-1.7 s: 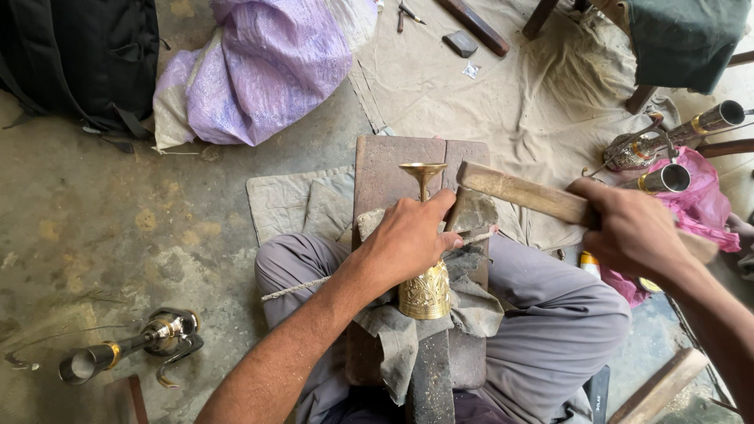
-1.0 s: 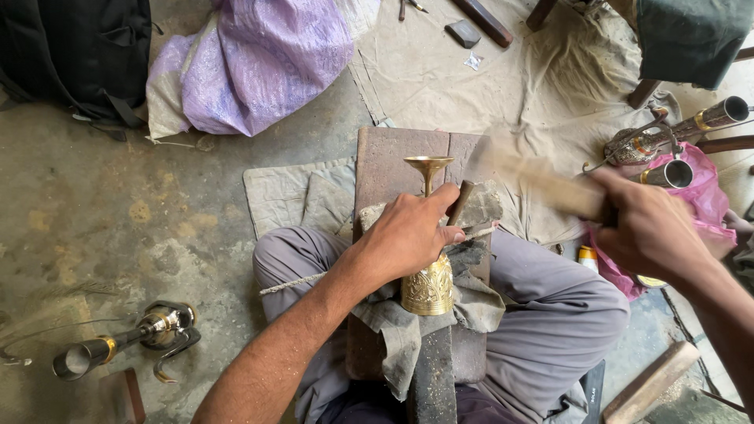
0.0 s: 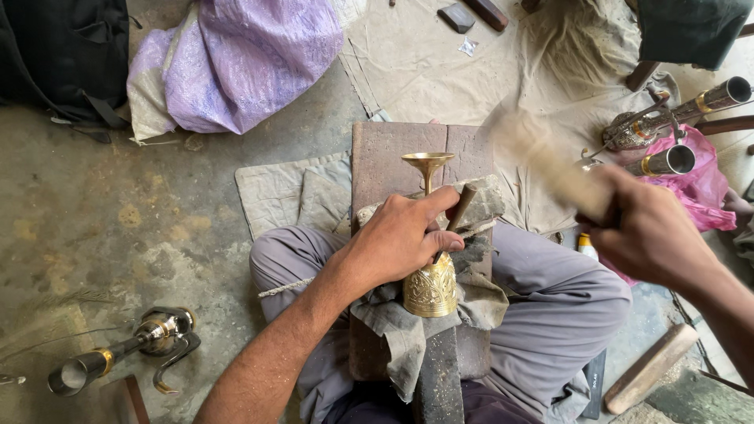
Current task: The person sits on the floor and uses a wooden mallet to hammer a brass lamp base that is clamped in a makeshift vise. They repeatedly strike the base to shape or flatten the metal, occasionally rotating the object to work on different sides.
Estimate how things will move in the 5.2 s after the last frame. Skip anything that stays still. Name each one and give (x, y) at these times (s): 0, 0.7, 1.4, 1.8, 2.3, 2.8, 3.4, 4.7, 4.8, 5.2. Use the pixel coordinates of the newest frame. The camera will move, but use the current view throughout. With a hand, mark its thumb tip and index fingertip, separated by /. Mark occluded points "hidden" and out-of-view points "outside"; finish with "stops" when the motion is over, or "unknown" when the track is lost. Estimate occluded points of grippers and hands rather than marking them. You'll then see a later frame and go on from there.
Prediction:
wooden mallet stick: (563, 174) (584, 173) (582, 158) (589, 147) (555, 201) (578, 184) (616, 224) (568, 188) (604, 132) (602, 132)
metal punch: (458, 212) (454, 214) (450, 214) (449, 215) (448, 218) (447, 219) (424, 147) (461, 207) stops
left hand: (464, 242)/(454, 209) (459, 245)/(447, 217) (454, 242)/(441, 221) (452, 244)/(441, 225) (450, 247)/(436, 232) (445, 249)/(436, 231) (435, 162)/(428, 143) (467, 235)/(447, 209) stops
right hand: (587, 227)/(581, 187) (604, 230)/(601, 198) (587, 222)/(588, 183) (583, 221)/(588, 183) (613, 232)/(603, 192) (603, 225)/(604, 189) (643, 269)/(647, 243) (617, 220)/(606, 184) (617, 219)/(613, 175) (615, 217)/(614, 172)

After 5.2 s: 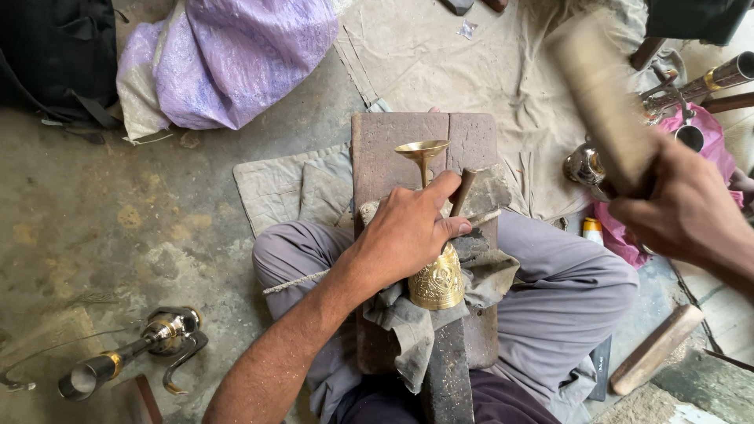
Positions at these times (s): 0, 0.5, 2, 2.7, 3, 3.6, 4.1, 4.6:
wooden mallet stick: (607, 112) (611, 126) (628, 115) (594, 160) (574, 157) (522, 340) (510, 375) (510, 375)
metal punch: (461, 196) (458, 199) (449, 208) (443, 208) (445, 207) (362, 257) (362, 249) (369, 243)
engraved brass goblet-shaped lamp base: (435, 273) (437, 274) (438, 278) (437, 276) (436, 272) (434, 261) (437, 245) (495, 285)
left hand: (471, 227)/(447, 201) (470, 231)/(453, 203) (456, 238)/(451, 212) (448, 238)/(444, 216) (446, 238)/(447, 204) (378, 270)/(367, 252) (378, 263)/(366, 255) (379, 254)/(369, 229)
right hand: (621, 199)/(620, 153) (636, 193)/(620, 149) (616, 199)/(623, 169) (626, 203)/(627, 170) (611, 208)/(642, 184) (534, 332)/(556, 311) (424, 272)/(456, 231) (537, 297)/(502, 266)

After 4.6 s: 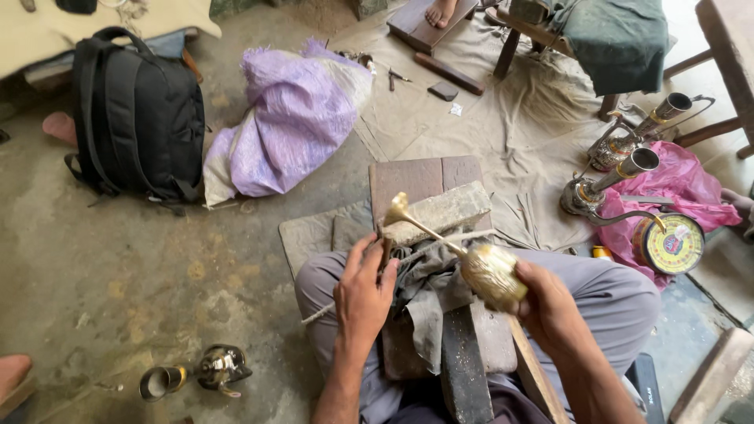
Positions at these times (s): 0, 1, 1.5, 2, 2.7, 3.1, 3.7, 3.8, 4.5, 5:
wooden mallet stick: (536, 375) (536, 375) (536, 375) (536, 375) (544, 372) (549, 371) (597, 325) (591, 299) (569, 202) (567, 261)
metal punch: (385, 253) (390, 259) (377, 177) (386, 239) (380, 252) (396, 213) (470, 212) (477, 215) (466, 212) (492, 236)
engraved brass goblet-shaped lamp base: (489, 273) (511, 320) (459, 310) (482, 311) (483, 312) (490, 313) stops
speckled stone block: (438, 212) (438, 212) (425, 185) (441, 188) stops
left hand: (394, 261)/(384, 242) (380, 267)/(385, 251) (396, 166)/(374, 188) (396, 234)/(391, 232) (390, 260)/(378, 249) (413, 217)/(402, 214) (478, 233)/(471, 210) (481, 234)/(477, 209) (472, 232)/(460, 211) (477, 238)/(486, 237)
right hand: (518, 271)/(493, 260) (514, 340)/(525, 295) (444, 341)/(463, 285) (462, 350)/(490, 293) (463, 362)/(494, 290) (534, 336)/(548, 320) (598, 379)/(624, 347) (584, 350)/(609, 319) (567, 264)/(574, 230) (549, 313)/(560, 287)

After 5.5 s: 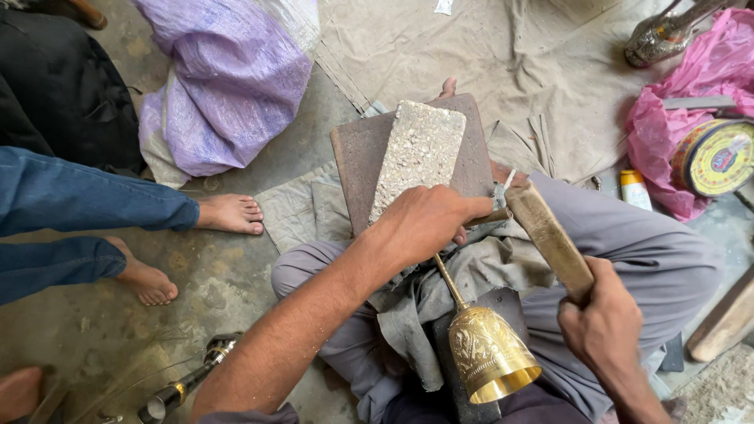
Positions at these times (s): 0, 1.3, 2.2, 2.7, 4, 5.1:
wooden mallet stick: (556, 245) (515, 162) (538, 151) (574, 226) (658, 168) (456, 181)
metal punch: (488, 217) (414, 196) (425, 194) (466, 210) (453, 207) (387, 225)
left hand: (463, 225)/(478, 214) (435, 209)/(413, 203) (443, 215)/(424, 195) (458, 224)/(457, 208) (454, 227)/(438, 204) (414, 229)/(398, 229)
right hand: (572, 292)/(586, 262) (588, 171)/(588, 142) (594, 172)/(591, 139) (593, 253)/(603, 228) (600, 236)/(635, 195) (496, 153)/(516, 157)

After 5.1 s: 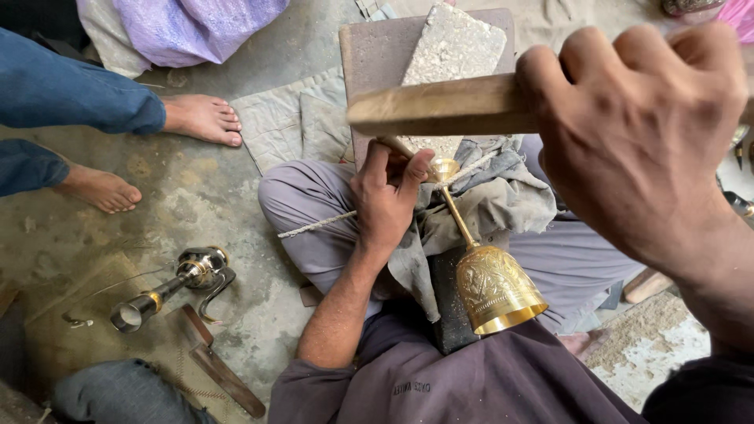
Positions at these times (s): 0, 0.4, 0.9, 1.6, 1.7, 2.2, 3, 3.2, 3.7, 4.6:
wooden mallet stick: (495, 106) (518, 116) (533, 143) (533, 143) (533, 143) (605, 151) (550, 207) (558, 208) (599, 185) (568, 117)
metal punch: (398, 148) (389, 150) (375, 162) (392, 135) (422, 122) (481, 121) (515, 165) (510, 166) (501, 132) (458, 126)
left hand: (428, 156)/(407, 155) (418, 159)/(401, 156) (402, 167)/(389, 166) (422, 150)/(405, 136) (446, 141)/(428, 124) (484, 150)/(472, 117) (502, 164)/(503, 165) (496, 162)/(500, 166) (489, 160)/(495, 131) (470, 152)/(450, 125)
right hand: (555, 78)/(575, 86) (586, 151)/(593, 126) (508, 330)/(517, 278) (589, 189)/(579, 173) (529, 171)/(539, 163) (549, 177)/(593, 161) (513, 241)/(541, 221) (518, 233)/(550, 214) (550, 227)/(583, 204) (613, 135)/(624, 111)

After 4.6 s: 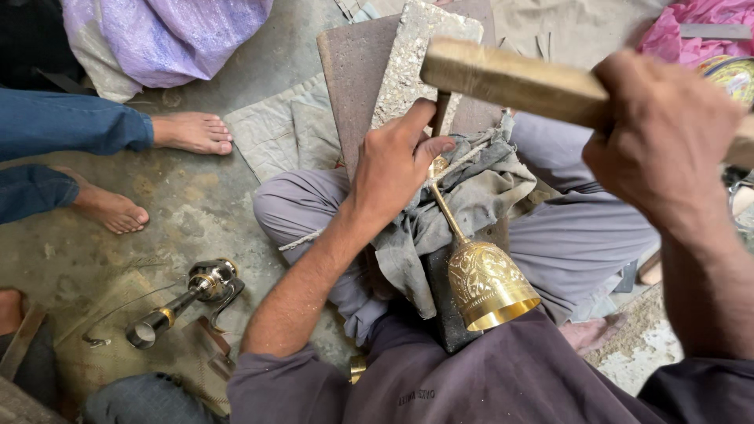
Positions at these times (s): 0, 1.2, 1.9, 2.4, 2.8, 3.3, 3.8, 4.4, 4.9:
wooden mallet stick: (554, 94) (607, 132) (644, 133) (561, 117) (512, 77) (456, 29) (578, 103) (567, 138) (599, 113)
metal punch: (441, 115) (479, 115) (494, 130) (474, 121) (421, 122) (395, 132) (463, 128) (466, 142) (428, 121)
left hand: (456, 141)/(432, 116) (476, 145)/(470, 115) (468, 144)/(485, 123) (456, 135)/(461, 123) (436, 139)/(419, 122) (421, 145)/(404, 147) (454, 145)/(457, 129) (444, 151)/(457, 137) (440, 148)/(421, 127)
right hand: (607, 108)/(615, 81) (571, 176)/(600, 160) (558, 173)/(596, 143) (580, 146)/(603, 120) (607, 84)/(608, 71) (569, 52)/(556, 28) (609, 134)/(625, 109) (589, 167)/(614, 146) (642, 161)/(650, 150)

